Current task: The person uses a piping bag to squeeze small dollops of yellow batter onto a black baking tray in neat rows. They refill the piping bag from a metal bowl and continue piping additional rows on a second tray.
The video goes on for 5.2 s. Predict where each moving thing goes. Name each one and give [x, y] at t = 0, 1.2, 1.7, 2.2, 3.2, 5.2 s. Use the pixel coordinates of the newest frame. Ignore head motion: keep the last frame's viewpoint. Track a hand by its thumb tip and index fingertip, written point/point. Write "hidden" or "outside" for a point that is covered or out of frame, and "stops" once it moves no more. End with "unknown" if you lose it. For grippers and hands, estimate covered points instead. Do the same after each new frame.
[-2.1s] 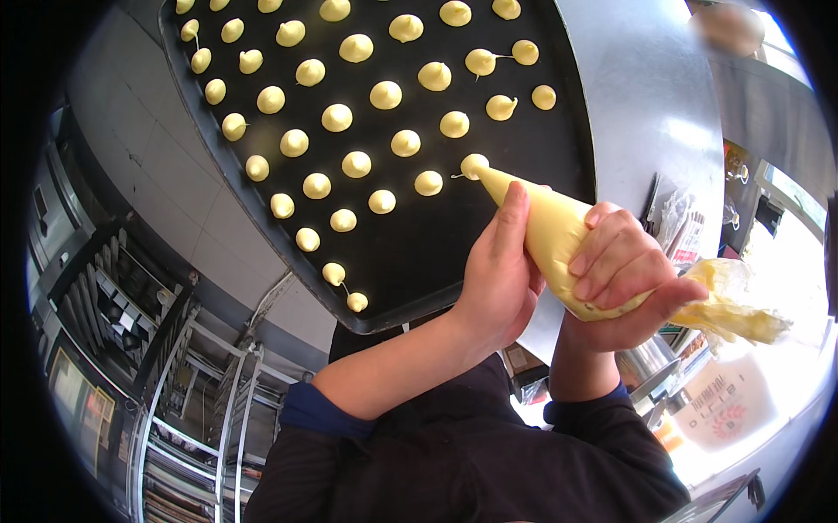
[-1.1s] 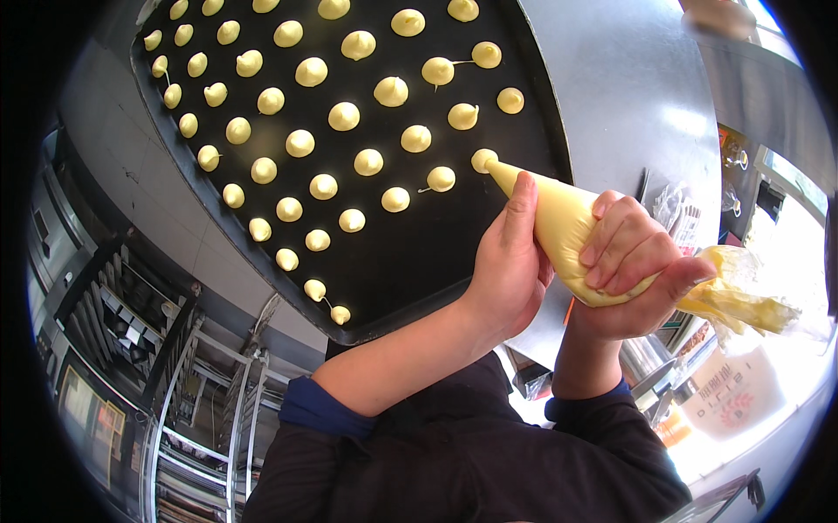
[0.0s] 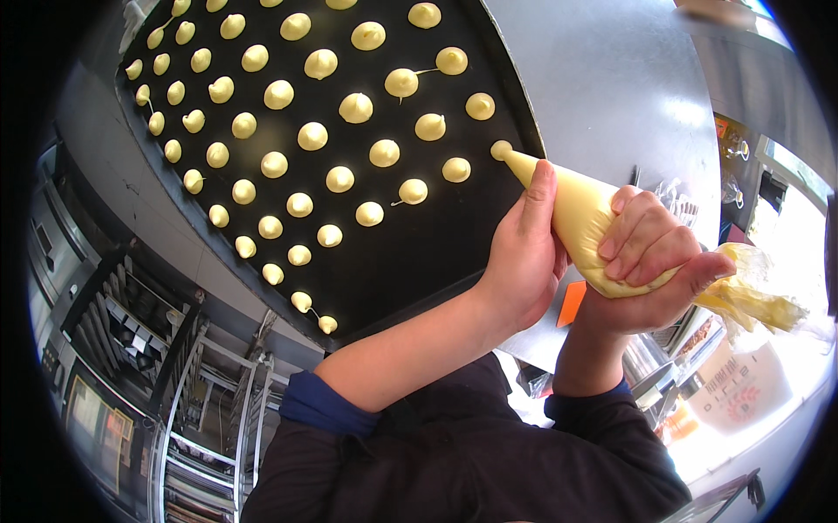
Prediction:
piping bag of yellow batter: [589, 225] [358, 384] [358, 353] [359, 354] [400, 340] [499, 305]
left hand: [531, 169]/[579, 188] [329, 332]/[391, 329] [333, 302]/[386, 299] [331, 304]/[384, 299] [366, 287]/[428, 286] [457, 248]/[523, 256]
right hand: [731, 281]/[635, 284] [406, 498]/[382, 441] [384, 437]/[376, 397] [406, 439]/[378, 398] [473, 424]/[423, 390] [629, 385]/[527, 371]

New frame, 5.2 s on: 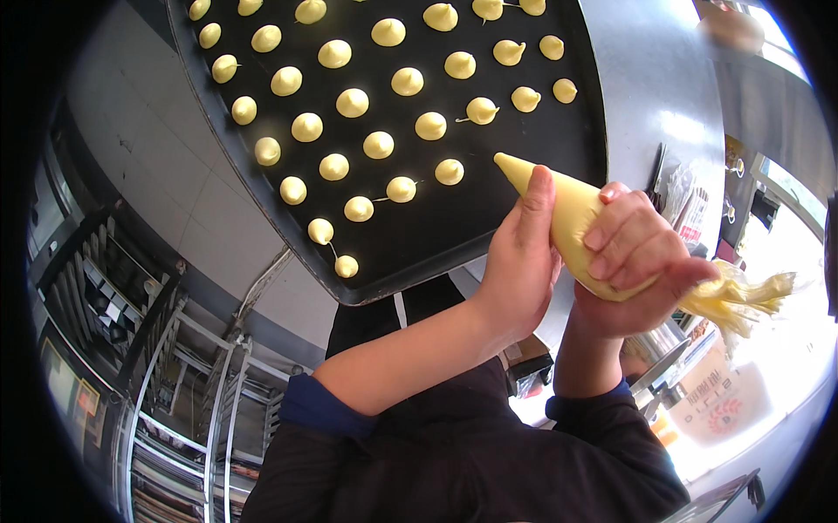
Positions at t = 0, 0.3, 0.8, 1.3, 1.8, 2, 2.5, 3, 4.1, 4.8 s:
piping bag of yellow batter: [579, 225] [578, 221] [621, 254] [616, 207] [620, 210] [659, 238] [644, 195] [649, 197] [429, 322] [439, 324]
left hand: [527, 170]/[587, 190] [522, 171]/[575, 190] [562, 184]/[610, 200] [566, 158]/[606, 180] [570, 161]/[610, 179] [612, 170]/[642, 188] [603, 146]/[639, 172] [611, 143]/[637, 175] [395, 275]/[459, 276] [400, 275]/[464, 277]
right hand: [722, 290]/[620, 291] [709, 267]/[617, 275] [745, 349]/[660, 332] [730, 250]/[652, 257] [740, 260]/[659, 260] [762, 317]/[703, 302] [747, 240]/[680, 243] [749, 243]/[683, 245] [522, 397]/[455, 373] [533, 397]/[464, 373]

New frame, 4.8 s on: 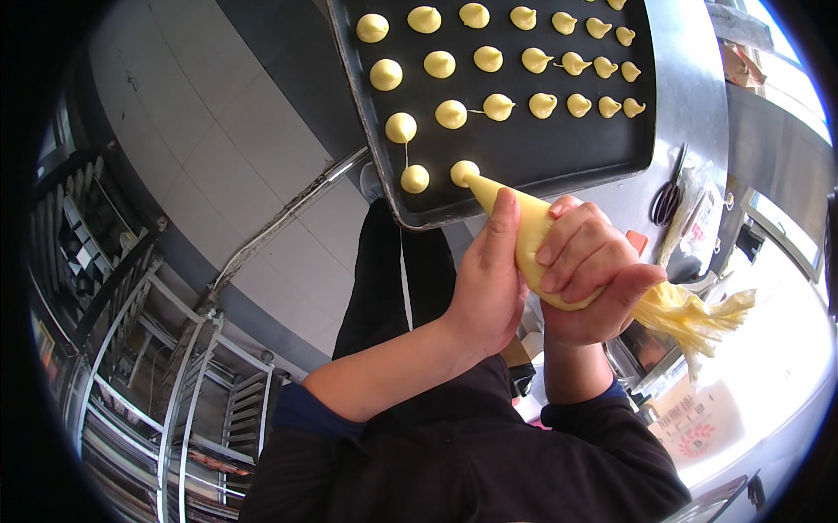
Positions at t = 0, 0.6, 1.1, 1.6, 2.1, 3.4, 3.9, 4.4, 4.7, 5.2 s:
piping bag of yellow batter: [538, 241] [578, 238] [567, 231] [608, 277] [589, 227] [610, 226] [617, 234] [638, 226] stops
left hand: [483, 194]/[545, 209] [543, 184]/[596, 203] [536, 181]/[582, 201] [582, 207]/[618, 217] [572, 172]/[610, 192] [602, 168]/[633, 190] [614, 172]/[640, 195] [640, 168]/[662, 192] stops
right hand: [673, 286]/[571, 293] [723, 293]/[628, 296] [701, 258]/[617, 274] [744, 348]/[669, 342] [718, 251]/[645, 262] [732, 241]/[671, 249] [749, 263]/[686, 257] [753, 249]/[701, 251] [742, 238]/[690, 241] [745, 240]/[692, 240]

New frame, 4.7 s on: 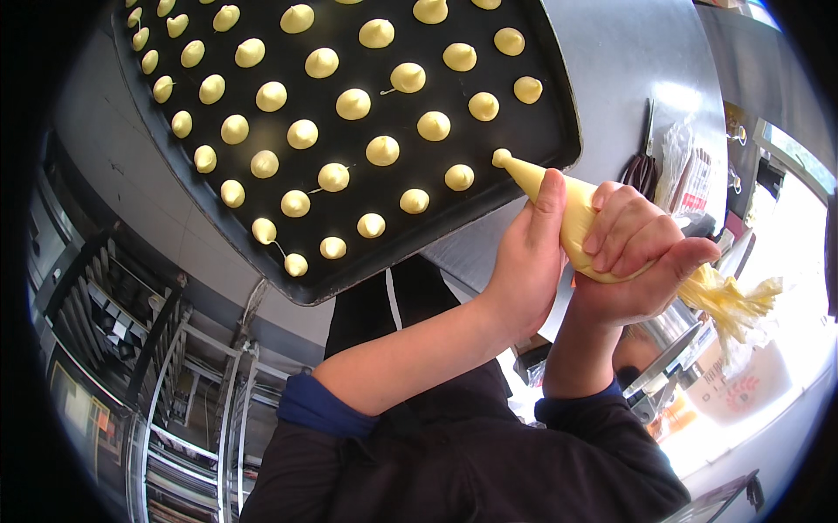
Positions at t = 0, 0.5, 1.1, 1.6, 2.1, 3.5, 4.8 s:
piping bag of yellow batter: [584, 222] [585, 225] [630, 234] [612, 210] [611, 208] [597, 218] [597, 218]
black baking tray with batter dollops: [325, 85] [325, 85] [325, 85] [325, 85] [325, 85] [278, 32] hidden
left hand: [536, 176]/[585, 193] [540, 177]/[586, 196] [602, 173]/[638, 205] [578, 157]/[620, 181] [585, 152]/[628, 176] [219, 146]/[225, 135] unknown
right hand: [715, 262]/[622, 274] [720, 265]/[624, 275] [768, 304]/[683, 304] [740, 243]/[657, 245] [747, 262]/[666, 244] [481, 252]/[448, 236] [461, 188]/[498, 185]

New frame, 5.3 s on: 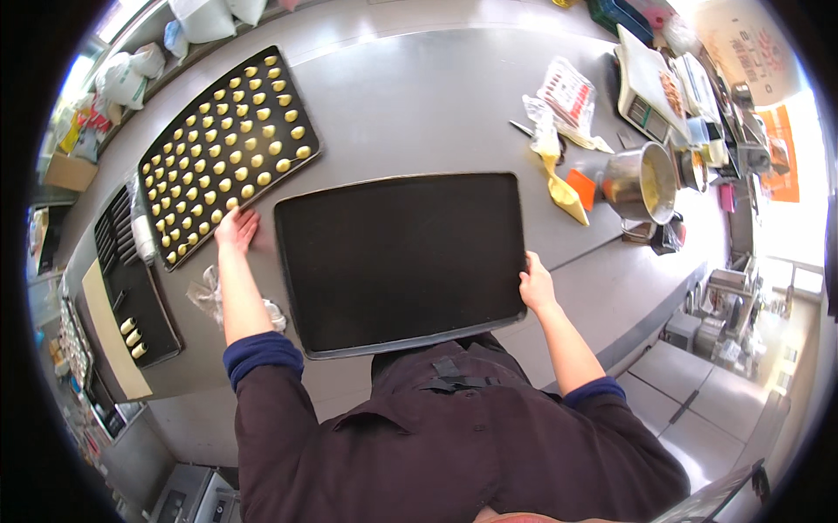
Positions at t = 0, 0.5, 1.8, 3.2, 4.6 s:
piping bag of yellow batter: [557, 183] [545, 163] [631, 236] [509, 192] [508, 202]
empty black baking tray: [403, 263] [395, 256] [436, 264] [423, 292] [423, 292]
orange plastic scraper: [581, 188] [581, 188] [581, 188] [561, 214] [573, 242]
left hand: [238, 207]/[244, 206] [300, 319]/[279, 309] [484, 322]/[473, 307] [509, 252]/[502, 245] [528, 263]/[527, 266]
right hand: [523, 273]/[527, 253] [544, 184]/[557, 172] [628, 226]/[608, 233] [557, 208]/[563, 186] [569, 236]/[563, 232]

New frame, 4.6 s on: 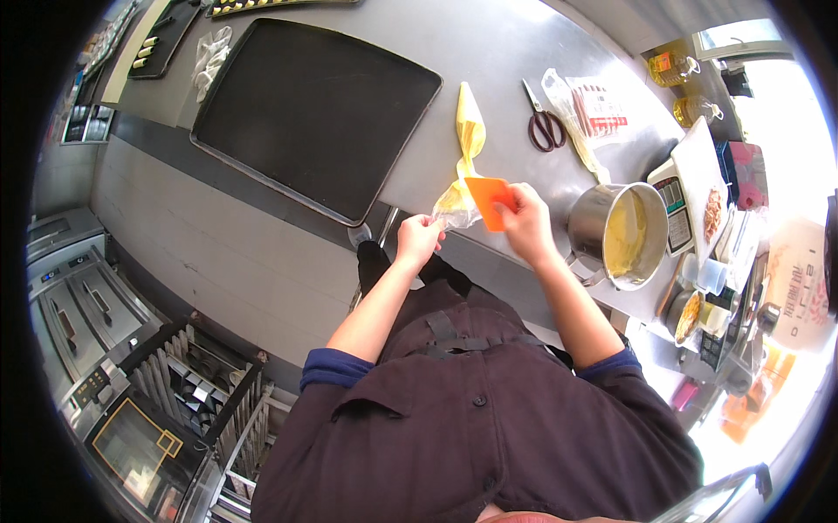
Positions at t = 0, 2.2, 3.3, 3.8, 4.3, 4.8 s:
piping bag of yellow batter: [467, 146] [467, 154] [462, 151] [461, 145] [462, 140] [465, 120]
orange plastic scraper: [490, 201] [471, 216] [466, 192] [451, 185] [504, 163] [524, 179]
left hand: [443, 222]/[441, 227] [472, 243]/[486, 219] [469, 255]/[485, 230] [461, 253]/[476, 221] [450, 246]/[468, 214] [482, 145]/[490, 135]
right hand: [494, 203]/[492, 196] [493, 223]/[483, 212] [483, 198]/[476, 184] [467, 189]/[464, 174] [512, 172]/[516, 165] [488, 198]/[530, 167]

